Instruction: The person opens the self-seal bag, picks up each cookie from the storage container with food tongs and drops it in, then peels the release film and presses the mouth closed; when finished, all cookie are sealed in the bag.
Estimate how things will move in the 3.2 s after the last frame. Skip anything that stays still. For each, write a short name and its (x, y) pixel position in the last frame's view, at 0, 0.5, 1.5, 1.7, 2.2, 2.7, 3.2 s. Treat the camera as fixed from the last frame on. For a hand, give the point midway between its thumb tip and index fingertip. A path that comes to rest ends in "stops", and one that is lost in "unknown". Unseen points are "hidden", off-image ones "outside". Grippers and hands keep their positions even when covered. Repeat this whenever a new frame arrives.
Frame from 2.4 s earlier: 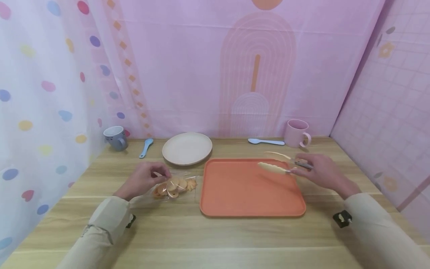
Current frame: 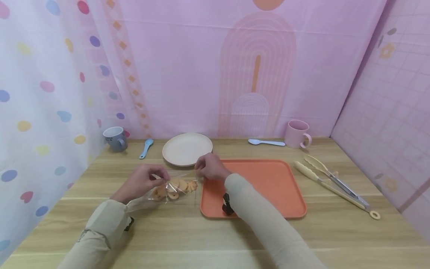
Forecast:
left hand: (158, 181) (169, 164) (177, 165) (177, 165) (179, 165) (181, 167) unknown
right hand: (188, 171) (178, 162) (179, 164) (179, 165) stops

